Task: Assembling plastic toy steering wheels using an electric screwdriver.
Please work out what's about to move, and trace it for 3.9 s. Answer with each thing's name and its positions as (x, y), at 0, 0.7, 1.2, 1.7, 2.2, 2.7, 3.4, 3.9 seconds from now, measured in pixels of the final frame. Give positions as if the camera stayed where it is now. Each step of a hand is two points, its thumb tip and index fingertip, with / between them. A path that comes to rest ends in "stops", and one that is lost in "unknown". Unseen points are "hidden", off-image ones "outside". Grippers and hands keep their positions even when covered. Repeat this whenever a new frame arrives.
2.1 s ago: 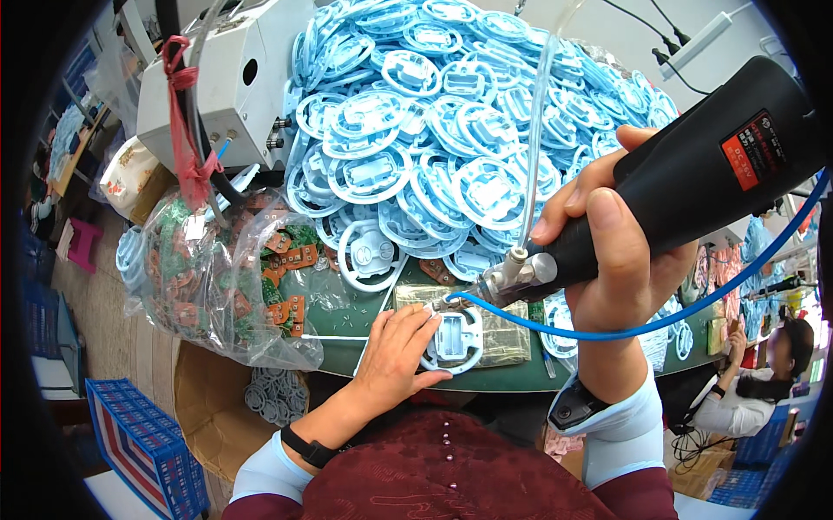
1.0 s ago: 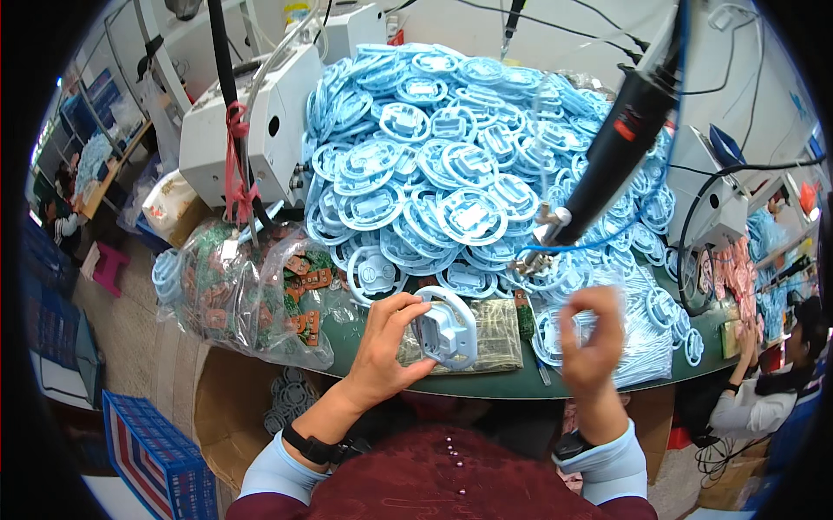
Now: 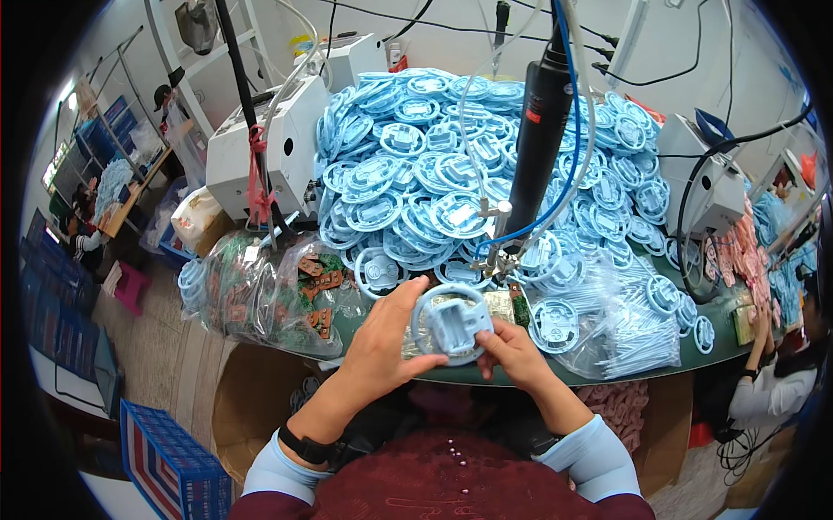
assembled blue toy steering wheel with rod: (452, 325) (282, 410) hidden hidden hidden hidden hidden hidden
blue steering wheel front cover: (380, 272) (380, 272) (382, 278) (358, 274) (319, 321) (440, 327) (383, 287) (383, 287)
blue steering wheel back half: (462, 272) (462, 272) (462, 272) (462, 272) (462, 272) (465, 277) (471, 325) (457, 329)
thin light blue plastic rod: (405, 322) (405, 322) (405, 322) (394, 339) (484, 331) (489, 350) (495, 373) (489, 377)
left hand: (436, 356)/(425, 281) (279, 415)/(273, 384) (371, 278)/(360, 266) (343, 288)/(339, 280) (302, 320)/(289, 311) (406, 345)/(414, 330) (388, 326)/(385, 302) (408, 325)/(405, 305)
right hand: (477, 332)/(471, 343) (471, 315)/(477, 309) (416, 344)/(415, 333) (391, 337)/(394, 336) (447, 322)/(450, 307) (484, 301)/(484, 290) (487, 363)/(478, 347) (481, 368)/(467, 349)

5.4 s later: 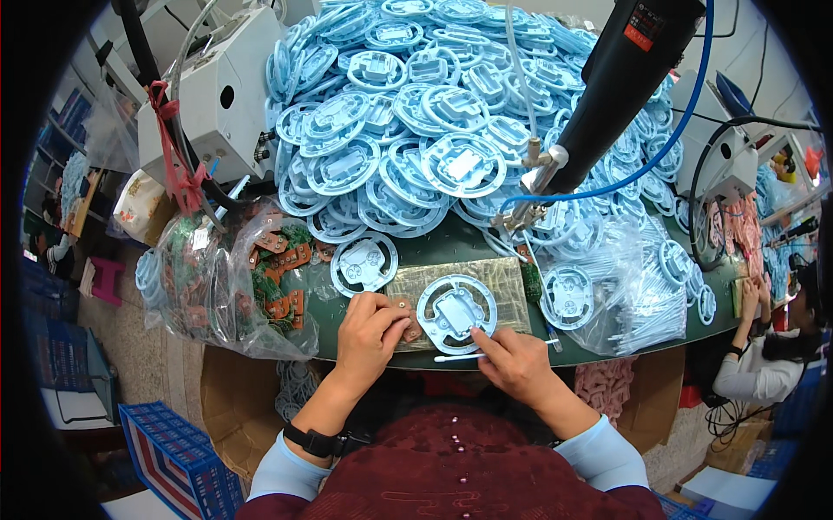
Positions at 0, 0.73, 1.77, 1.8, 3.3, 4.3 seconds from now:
blue steering wheel back half: (457, 313) (454, 314) (419, 297) (409, 290) (392, 306) (443, 315)
thin light blue plastic rod: (489, 351) (475, 362) (559, 331) (554, 332) (498, 323) (496, 317)
small brown circuit board: (407, 322) (445, 319) hidden hidden hidden (437, 316)
left hand: (404, 322)/(404, 312) (443, 321)/(445, 312) (407, 324)/(423, 278) (374, 301)/(413, 269) (326, 296)/(414, 278) (441, 359)/(438, 310)
right hand: (480, 355)/(471, 332) (471, 358)/(458, 341) (553, 363)/(552, 325) (549, 371)/(550, 326) (511, 335)/(505, 320) (503, 323)/(504, 316)

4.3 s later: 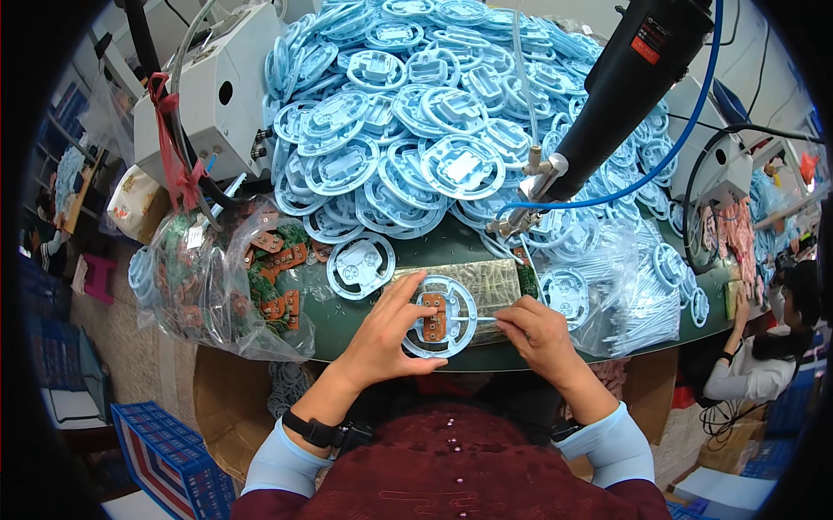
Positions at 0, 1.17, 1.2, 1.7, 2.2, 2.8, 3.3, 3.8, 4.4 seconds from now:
black electric screwdriver: (625, 88) (625, 88) (625, 88) (659, 96) (646, 146) (637, 145) (670, 151) (616, 122) (614, 132)
blue steering wheel back half: (440, 316) (446, 313) (445, 314) (430, 322) (428, 322) (426, 321) (423, 324) (417, 317) (420, 318)
small brown circuit board: (433, 317) (446, 312) stops
left hand: (437, 360)/(434, 311) (447, 354)/(449, 305) (447, 354)/(449, 305) (449, 354)/(445, 308) (451, 356)/(446, 302) (451, 358)/(445, 295) (450, 357)/(445, 299) (446, 358)/(447, 308) (447, 359)/(444, 316)
right hand: (499, 324)/(500, 317) (523, 302)/(525, 287) (534, 292)/(537, 275) (569, 138)/(586, 75) (524, 204)/(552, 114) (515, 204)/(538, 115) (555, 187)/(592, 99) (500, 165)/(531, 79) (501, 173)/(529, 105)

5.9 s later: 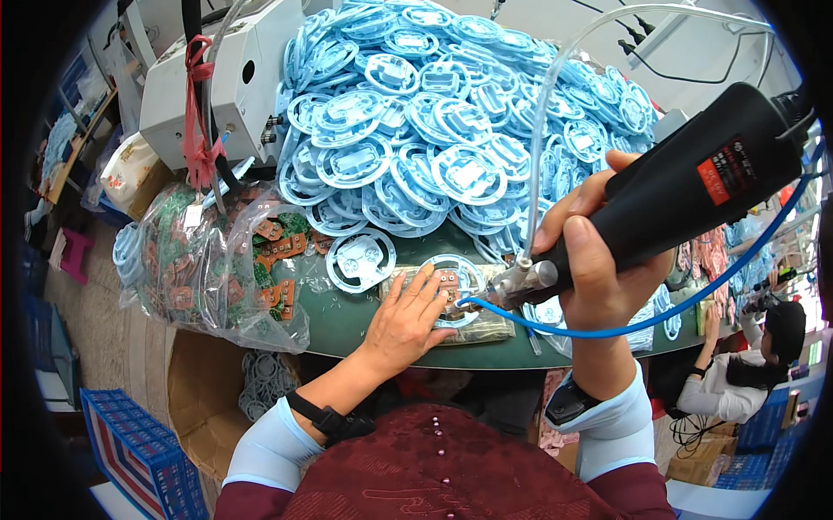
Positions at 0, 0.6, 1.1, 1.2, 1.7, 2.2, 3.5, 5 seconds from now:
black electric screwdriver: (670, 195) (639, 186) (665, 146) (653, 139) (618, 102) (618, 102) (618, 102) (599, 121)
blue steering wheel front cover: (361, 260) (361, 260) (361, 254) (357, 252) (411, 274) (455, 305) (451, 297) (431, 317)
blue steering wheel back half: (450, 290) (452, 290) (450, 318) (450, 318) (450, 318) (455, 315) (449, 304) (429, 312)
thin light blue plastic rod: hidden (510, 295) (515, 299) (515, 299) (515, 299) (525, 282) hidden (495, 317)
small brown circuit board: (446, 289) (444, 285) (450, 305) (450, 305) hidden hidden hidden hidden
left hand: (447, 334)/(444, 297) (445, 331)/(443, 289) (383, 295)/(380, 271) (359, 286)/(358, 268) (378, 268)/(384, 263) (418, 308)/(412, 289) (425, 293)/(431, 278) (425, 343)/(402, 277)
right hand: (569, 220)/(611, 143) (534, 218)/(572, 158) (605, 163)/(638, 127) (597, 171)/(636, 135) (411, 327)/(436, 232) (466, 350)/(458, 268) (474, 344)/(443, 265) (504, 155)/(524, 98)

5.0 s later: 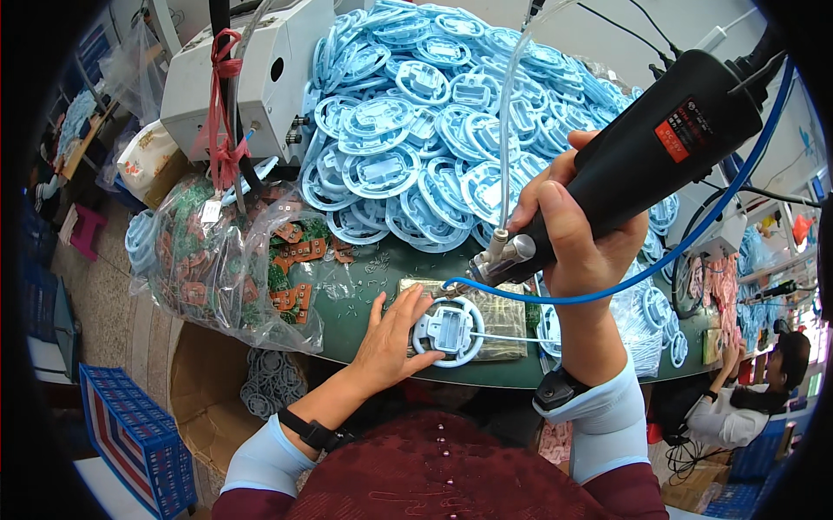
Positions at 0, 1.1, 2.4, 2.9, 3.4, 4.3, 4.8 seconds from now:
black electric screwdriver: (638, 162) (584, 163) (659, 190) (676, 223) (686, 239) (646, 241) (685, 232)
blue steering wheel front cover: (448, 334) (451, 329) (457, 322) (449, 311) (450, 311) (448, 309) (437, 313)
blue steering wheel back half: (448, 330) (447, 327) (472, 324) (461, 312) (458, 314) (456, 314) (447, 313)
thin light blue plastic rod: (510, 338) (503, 330) (526, 331) (510, 334) hidden hidden (515, 346)
left hand: (437, 356)/(421, 291) (443, 349)/(420, 279) (458, 353)/(461, 300) (454, 343)/(448, 285) (458, 344)/(448, 285) (460, 354)/(448, 287) (465, 356)/(478, 327)
right hand: (543, 188)/(565, 130) (480, 206)/(514, 143) (580, 209)/(608, 155) (572, 241)/(605, 185) (578, 256)/(623, 183) (520, 278)/(560, 197) (605, 238)/(639, 185)

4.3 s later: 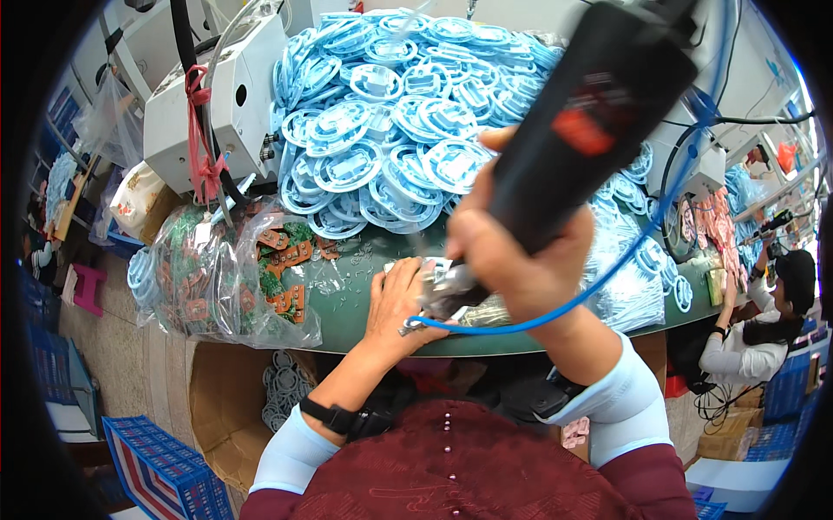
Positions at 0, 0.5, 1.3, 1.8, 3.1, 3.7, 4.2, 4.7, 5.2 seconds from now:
black electric screwdriver: (566, 149) (619, 141) (612, 114) (585, 80) stops
blue steering wheel front cover: (435, 286) (426, 293) (432, 300) (400, 307) (380, 352) (193, 399) (185, 427) hidden hidden
blue steering wheel back half: (435, 282) (426, 289) (432, 296) (389, 309) (369, 355) (185, 404) (177, 428) hidden hidden
thin light blue plastic rod: hidden (504, 310) (497, 279) (448, 345) (313, 409) (112, 442) (100, 444) hidden hidden
left hand: (454, 327)/(431, 265) (460, 330)/(467, 299) (453, 330)/(453, 283) (385, 339)/(379, 285) (365, 379)/(352, 321) (166, 425)/(155, 385) (175, 438)/(150, 419) (326, 357)/(325, 340) (380, 231)/(383, 225)
right hand: (466, 220)/(485, 139) (547, 171)/(570, 116) (551, 141)/(577, 97) (610, 197)/(621, 180) (411, 317)/(411, 286) (433, 264)/(434, 243) (451, 281)/(455, 269) (518, 255)/(530, 250) (436, 252)/(446, 219)

